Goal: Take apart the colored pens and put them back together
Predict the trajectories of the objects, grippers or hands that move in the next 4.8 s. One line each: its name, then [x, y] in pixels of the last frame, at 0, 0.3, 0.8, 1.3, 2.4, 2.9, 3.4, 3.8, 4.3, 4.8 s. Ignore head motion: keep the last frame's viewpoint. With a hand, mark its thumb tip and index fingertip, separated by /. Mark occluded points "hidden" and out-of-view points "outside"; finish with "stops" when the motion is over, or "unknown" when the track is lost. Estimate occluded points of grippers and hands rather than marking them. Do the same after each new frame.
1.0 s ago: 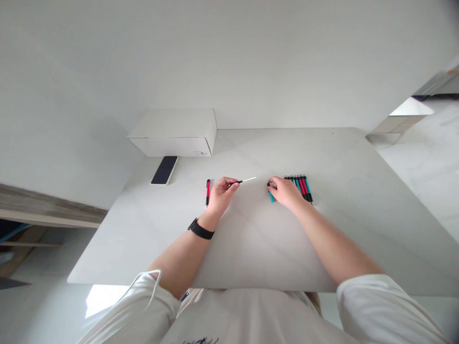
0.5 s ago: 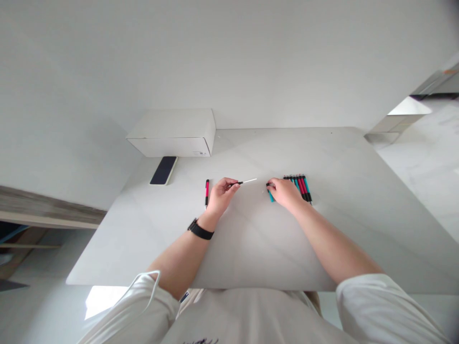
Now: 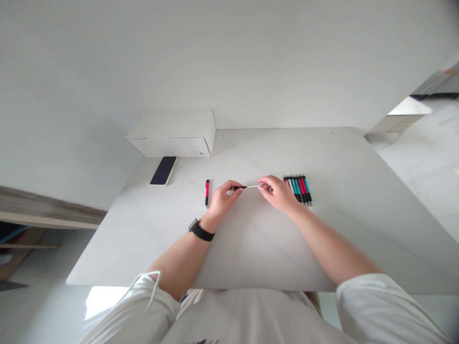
white ink refill: [252, 186] [253, 189] [252, 190] [254, 185] [257, 184] [263, 192] [257, 191] stops
right hand: [263, 188]/[259, 184] [262, 188]/[260, 190] [260, 191]/[259, 192] [265, 184]/[264, 185] [270, 178]/[270, 180] [263, 178]/[267, 185] [255, 177]/[260, 182] [254, 176]/[256, 180] [246, 187]/[246, 186] [251, 184]/[250, 184]

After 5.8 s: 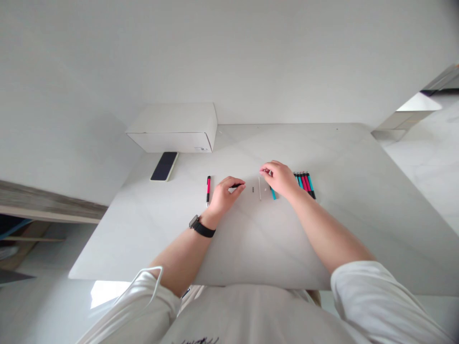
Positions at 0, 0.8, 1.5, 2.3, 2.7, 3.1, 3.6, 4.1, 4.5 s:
black pen grip section: [236, 186] [247, 181] [245, 181] [246, 181] [246, 181] [246, 180] [251, 177] [248, 187] [245, 191]
left hand: [244, 186]/[245, 184] [244, 186]/[241, 178] [241, 184]/[239, 183] [242, 184]/[238, 184] [242, 184]/[238, 183] [242, 184]/[239, 183] [236, 186]/[239, 186] [233, 190]/[240, 187] [232, 192]/[239, 181]
right hand: [263, 173]/[260, 173] [253, 179]/[255, 186] [252, 181]/[253, 183] [253, 180]/[253, 184] [252, 181]/[252, 182] [253, 180]/[252, 181] [257, 176]/[253, 175] [252, 184]/[249, 182] [246, 185]/[244, 186]

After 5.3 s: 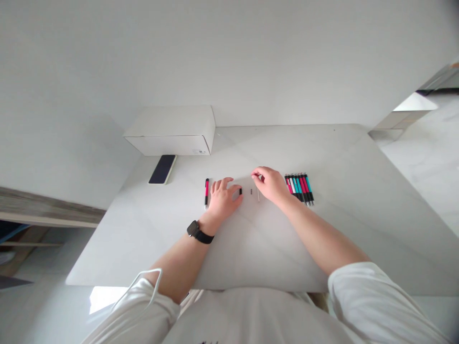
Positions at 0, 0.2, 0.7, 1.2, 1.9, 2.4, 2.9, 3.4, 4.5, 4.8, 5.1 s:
black pen grip section: [241, 191] [241, 191] [241, 191] [241, 191] [241, 191] [241, 191] [241, 191] [244, 188] [252, 193] stops
silver pen tip: hidden hidden [233, 190] [233, 190] [233, 190] hidden hidden hidden [243, 193] stops
left hand: [241, 195]/[242, 188] [241, 195]/[242, 187] [255, 217]/[258, 215] [256, 217]/[255, 218] [256, 217]/[255, 218] [235, 192]/[238, 183] [233, 193]/[235, 190] [235, 193]/[236, 194] [245, 194]/[244, 192] stops
right hand: [256, 176]/[252, 176] [275, 170]/[269, 167] [265, 210]/[263, 207] [262, 215]/[262, 214] [262, 215]/[261, 215] [264, 209]/[261, 209] [250, 188]/[241, 187] [249, 190]/[245, 189] [259, 195]/[255, 192] stops

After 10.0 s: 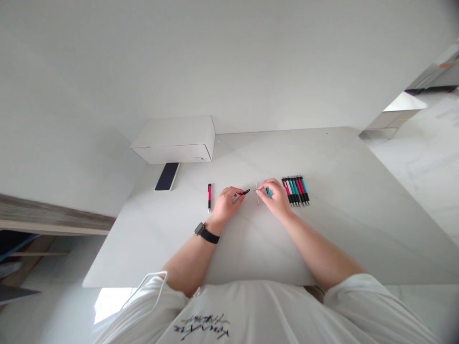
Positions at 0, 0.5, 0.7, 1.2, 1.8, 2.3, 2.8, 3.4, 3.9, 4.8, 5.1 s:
white ink refill: [257, 193] [257, 193] [257, 193] [257, 193] [257, 200] [257, 203] [268, 185] [262, 187] [259, 191] [256, 190] [257, 197]
right hand: [259, 191]/[260, 190] [258, 192]/[258, 192] [258, 192]/[257, 193] [261, 191]/[259, 188] [254, 201]/[252, 201] [263, 209]/[258, 204] [268, 185]/[268, 184] [266, 186]/[264, 186] [259, 191]/[257, 190] [264, 187]/[262, 187] [270, 186]/[269, 181]

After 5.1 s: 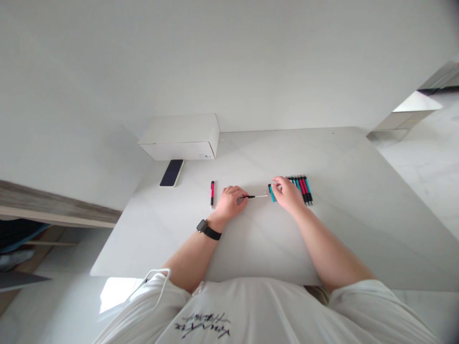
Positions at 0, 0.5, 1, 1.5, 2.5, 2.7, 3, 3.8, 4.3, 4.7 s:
black pen grip section: [249, 197] [251, 203] [251, 203] [251, 203] [251, 203] [251, 203] [251, 203] [249, 194] [243, 189] [245, 192]
white ink refill: [260, 196] [262, 203] [262, 203] [262, 203] [262, 203] [262, 203] [262, 203] [260, 193] [254, 186] [256, 190]
teal pen barrel: [272, 193] [268, 189] [249, 191] [245, 185] [253, 192] [254, 192] [255, 192] [276, 181] [271, 186] [269, 189]
left hand: [246, 198]/[249, 197] [248, 200]/[251, 189] [247, 195]/[248, 193] [243, 192]/[244, 190] [248, 196]/[250, 194] [248, 196]/[251, 194] [249, 196]/[251, 194] [247, 197]/[248, 195] [242, 191]/[242, 189] [245, 194]/[246, 191]
right hand: [274, 185]/[273, 180] [271, 191]/[266, 187] [263, 191]/[261, 184] [268, 193]/[266, 192] [265, 189]/[263, 189] [263, 191]/[261, 187] [258, 196]/[258, 189] [276, 181]/[275, 179] [268, 187]/[266, 184] [266, 191]/[263, 188]

